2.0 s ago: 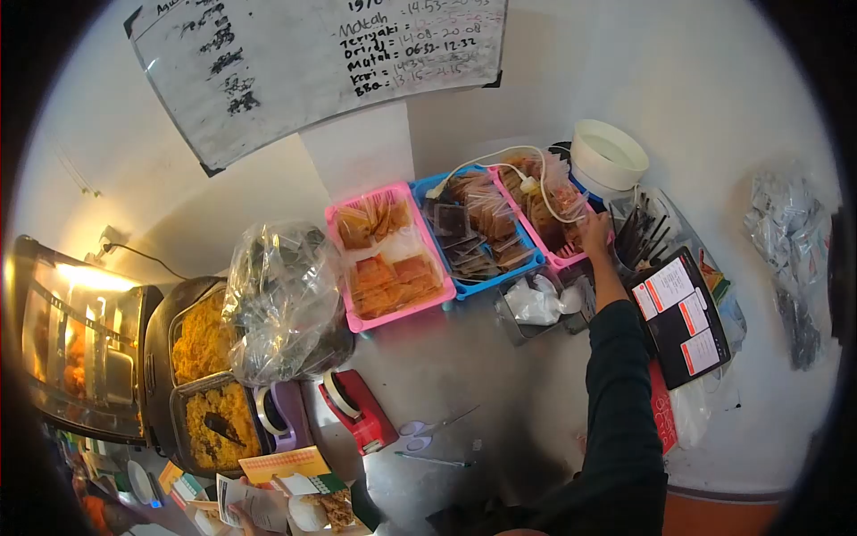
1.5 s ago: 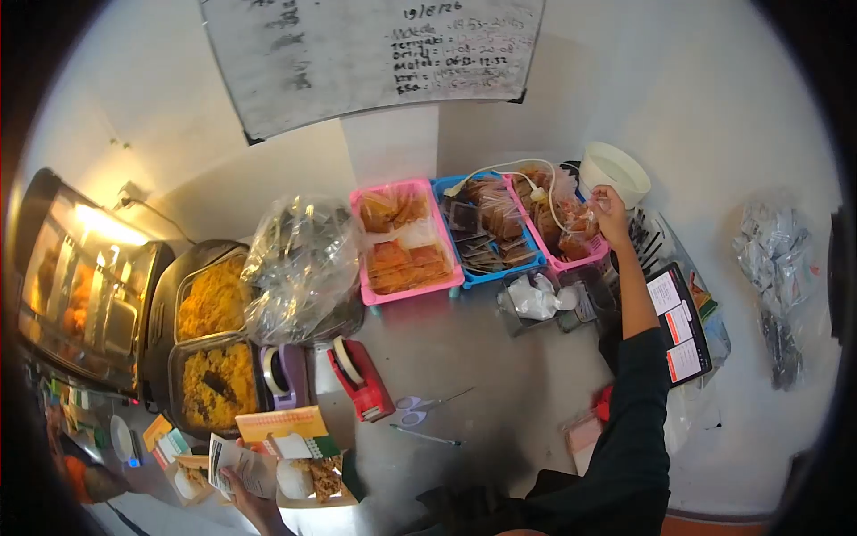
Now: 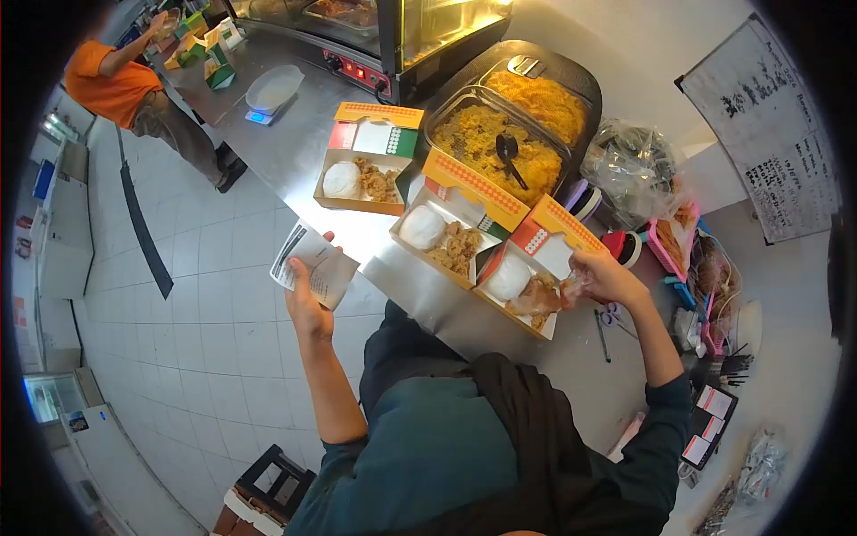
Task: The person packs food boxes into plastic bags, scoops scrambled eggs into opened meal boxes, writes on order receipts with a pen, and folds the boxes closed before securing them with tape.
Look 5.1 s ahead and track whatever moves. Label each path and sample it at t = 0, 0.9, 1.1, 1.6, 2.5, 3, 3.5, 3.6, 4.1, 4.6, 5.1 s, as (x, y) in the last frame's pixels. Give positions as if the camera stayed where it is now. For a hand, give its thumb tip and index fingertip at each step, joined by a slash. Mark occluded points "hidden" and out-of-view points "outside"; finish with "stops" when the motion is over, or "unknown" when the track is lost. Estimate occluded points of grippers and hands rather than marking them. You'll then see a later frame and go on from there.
white order receipt: (315, 265) (282, 184) (287, 159) (448, 131) (482, 200) (470, 225) (430, 247) (430, 248) (548, 252) (516, 286) (435, 233)
red sauce packets: (544, 293) (376, 169) hidden hidden hidden hidden hidden hidden hidden hidden hidden
clear packet of greens: hidden hidden hidden hidden hidden hidden hidden hidden (669, 179) (541, 290) (533, 277)
clear packet of greens: hidden hidden hidden hidden hidden hidden hidden hidden (692, 224) (610, 321) (540, 228)
left hand: (290, 257)/(307, 237) (256, 171)/(291, 159) (262, 142)/(303, 133) (432, 93)/(472, 100) (466, 169)/(454, 146) (457, 197)/(447, 169) (405, 223)/(400, 194) (407, 223)/(401, 194) (553, 231)/(556, 204) (527, 281)/(523, 279) (459, 226)/(468, 229)
right hand: (582, 279)/(576, 262) (375, 154)/(390, 155) (358, 153)/(373, 134) (474, 196)/(510, 147) (617, 172)/(627, 146) (667, 155)/(665, 153) (634, 156)/(637, 148) (643, 151)/(644, 144) (685, 183)/(681, 178) (621, 287)/(615, 286) (557, 209)/(549, 211)

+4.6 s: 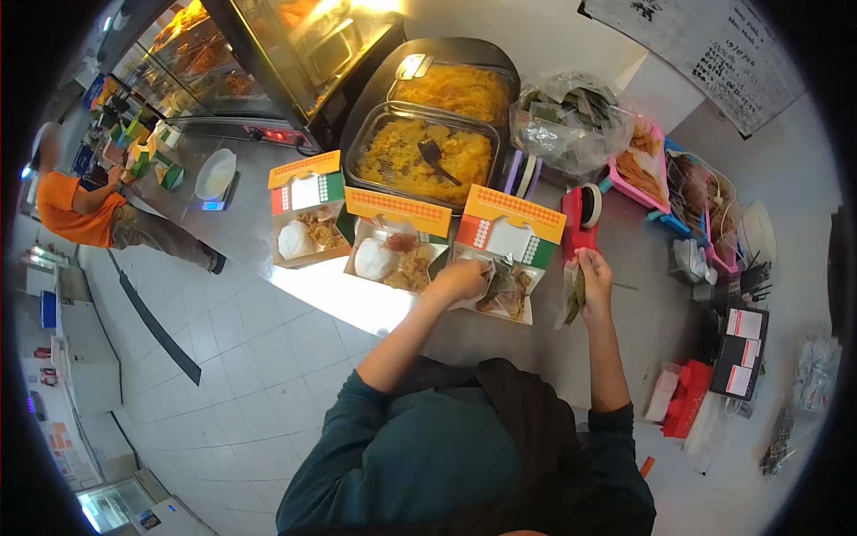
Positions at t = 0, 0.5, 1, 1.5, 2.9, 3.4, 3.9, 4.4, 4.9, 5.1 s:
white order receipt: (471, 285) (371, 265) (309, 243) (266, 228) (312, 146) (326, 140) (359, 135) (319, 141) (446, 255) (439, 259)
cardboard meal box: (503, 255) (503, 255) (503, 255) (503, 255) (503, 255) (503, 255) (503, 255) (488, 267) (487, 285) (487, 285)
black mesh food cover: (431, 121) (431, 121) (431, 121) (431, 121) (352, 66) (349, 73) stops
clear packet of greens: (499, 281) (484, 272) (484, 272) (484, 272) (484, 272) (484, 272) (484, 272) (484, 272) hidden hidden
clear packet of greens: (574, 292) (462, 231) (353, 228) (308, 206) stops
left hand: (479, 278)/(478, 276) (388, 252)/(401, 250) (313, 232)/(326, 219) (248, 209)/(263, 191) (274, 116)/(315, 90) (288, 107)/(339, 81) (322, 97)/(366, 74) (281, 118)/(307, 87) (449, 224)/(464, 242) (452, 228)/(468, 243)
right hand: (582, 250)/(576, 250) (468, 201)/(464, 206) (353, 213)/(362, 190) (496, 137)/(504, 148) (346, 35)/(367, 31) (429, 219)/(420, 212) (450, 202)/(451, 187) (445, 211)/(447, 203) (423, 316)/(420, 291) (442, 232)/(443, 228)

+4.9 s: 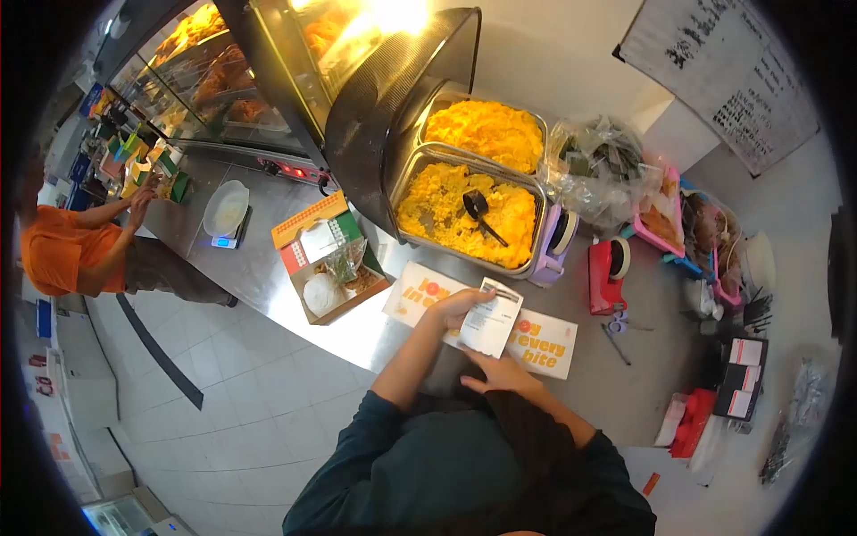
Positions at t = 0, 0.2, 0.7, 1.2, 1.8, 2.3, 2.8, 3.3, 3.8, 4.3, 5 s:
white order receipt: (491, 318) (483, 320) (491, 303) (493, 295) (492, 295) (496, 276) (492, 297) stops
black serving scoop: (481, 213) (481, 213) (460, 220) (494, 250) (484, 244) (353, 273) (350, 278) (469, 218) (494, 238) (509, 242) (497, 238)
left hand: (496, 288)/(507, 303) (497, 291)/(511, 304) (488, 275)/(501, 280) (485, 268)/(498, 272) (486, 270)/(501, 271) (491, 269)/(503, 279) (486, 270)/(502, 276) (484, 268)/(498, 273) stops
right hand: (471, 378)/(466, 354) (500, 307)/(499, 300) (483, 226)/(458, 208) (504, 261)/(501, 248) (474, 233)/(480, 238) (354, 283)/(352, 281) (366, 305)/(341, 275) (474, 236)/(474, 222) (502, 253)/(498, 228) (515, 248)/(510, 236) (512, 254)/(501, 231)

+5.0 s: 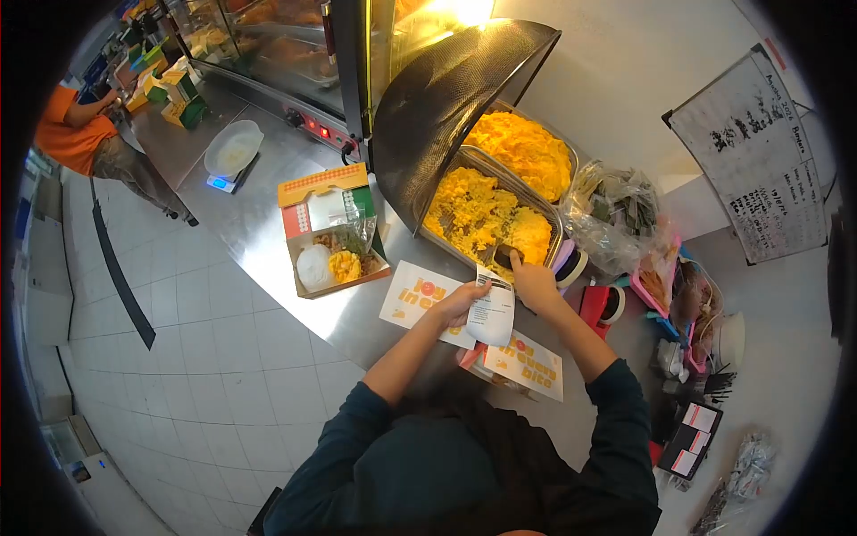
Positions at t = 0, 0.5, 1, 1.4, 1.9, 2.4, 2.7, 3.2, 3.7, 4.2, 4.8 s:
white order receipt: (491, 310) (492, 311) (474, 337) (455, 291) (462, 270) (389, 349) (425, 263) (419, 250) (463, 242) (441, 309) (475, 290)
cardboard meal box: (424, 301) (424, 301) (424, 301) (424, 301) (424, 301) (424, 301) (435, 291) (441, 288) (437, 295) (439, 304) (426, 295)
black serving scoop: (505, 256) (496, 250) (495, 219) (472, 194) (483, 249) (510, 234) (508, 290) (448, 302) (466, 310) (557, 320) (467, 175)
left hand: (490, 280)/(500, 290) (492, 283)/(503, 293) (471, 309)/(489, 316) (441, 256)/(462, 268) (435, 237)/(463, 241) (391, 333)/(397, 333) (423, 271)/(431, 268) (416, 250)/(425, 253) (463, 233)/(472, 235) (462, 293)/(460, 300) (460, 261)/(465, 262)
right hand: (521, 277)/(516, 251) (508, 267)/(501, 246) (508, 229)/(506, 236) (486, 216)/(484, 187) (496, 261)/(490, 238) (529, 246)/(531, 254) (537, 310)/(526, 313) (455, 346)/(459, 308) (452, 349)/(476, 323) (566, 343)/(558, 328) (485, 199)/(471, 171)

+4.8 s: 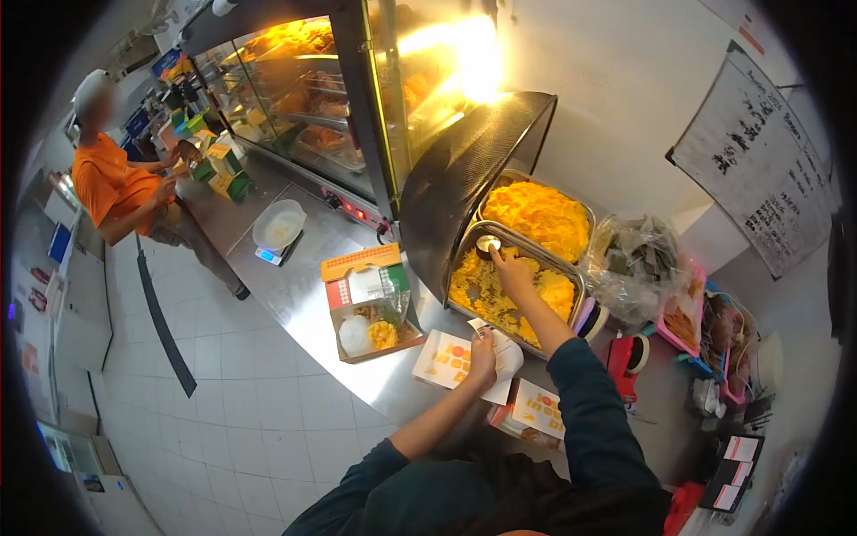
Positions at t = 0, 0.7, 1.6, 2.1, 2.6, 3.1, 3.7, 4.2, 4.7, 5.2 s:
white order receipt: (501, 352) (510, 359) (509, 359) (510, 360) (508, 365) (501, 439) (495, 352) (484, 339) (485, 338) (494, 431)
black serving scoop: (489, 248) (507, 249) (527, 336) (518, 326) (494, 297) (551, 306) (554, 312) (474, 280) (504, 312) (571, 341)
left hand: (485, 327)/(491, 328) (496, 334)/(510, 343) (498, 337)/(512, 344) (498, 338)/(513, 342) (499, 338)/(513, 343) (514, 431)/(515, 433) (487, 334)/(501, 335) (466, 318)/(480, 319) (469, 317)/(486, 319) (502, 426)/(500, 418)
right hand: (507, 268)/(492, 243) (522, 270)/(507, 244) (541, 349)/(535, 326) (531, 341)/(527, 319) (503, 296)/(496, 297) (567, 315)/(564, 328) (558, 316)/(554, 320) (482, 297)/(476, 272) (519, 321)/(508, 305) (591, 350)/(586, 355)

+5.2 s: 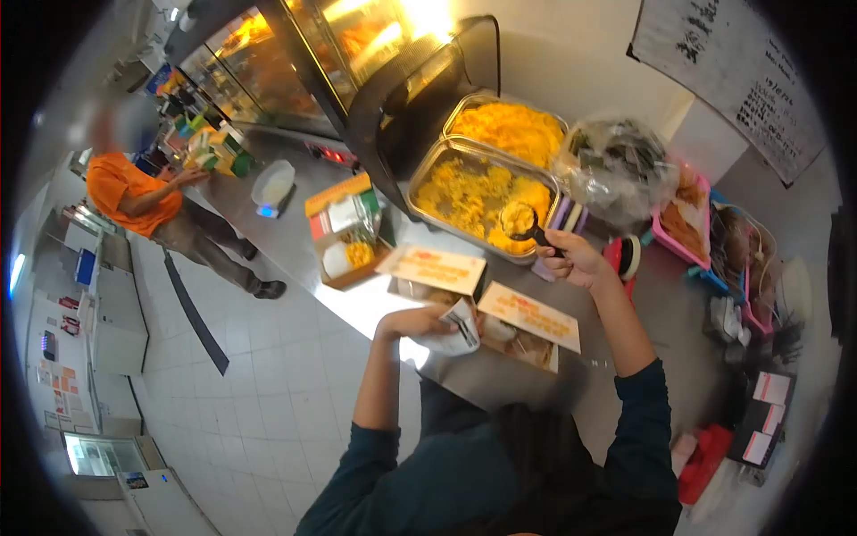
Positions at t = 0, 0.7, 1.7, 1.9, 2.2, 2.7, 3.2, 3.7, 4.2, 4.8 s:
white order receipt: (453, 330) (491, 291) (483, 296) (482, 297) (450, 291) (411, 283) (381, 277) (427, 314) (459, 313) (461, 315)
cardboard meal box: (435, 275) (435, 275) (435, 275) (435, 275) (435, 280) (438, 273) (435, 273) (476, 292) (493, 303) (497, 313)
cardboard meal box: (524, 326) (534, 317) (521, 327) (518, 334) (510, 328) (529, 317) (573, 341) stops
black serving scoop: (524, 224) (533, 307) (549, 215) (508, 202) stops
left hand: (457, 321)/(461, 318) (488, 285)/(494, 281) (487, 320)/(495, 314) (475, 307)/(491, 286) (374, 284)/(375, 263) (409, 258)/(395, 248) (381, 286)/(375, 279) (417, 313)/(424, 292) (442, 311)/(434, 309) (444, 324)/(444, 319)
right hand: (549, 232)/(544, 239) (551, 339)/(543, 310) (568, 225)/(561, 238) (522, 206)/(522, 211) (487, 311)/(480, 276) (500, 270)/(471, 246) (498, 274)/(479, 262) (556, 312)/(535, 299) (574, 322)/(550, 303) (576, 323)/(555, 305)

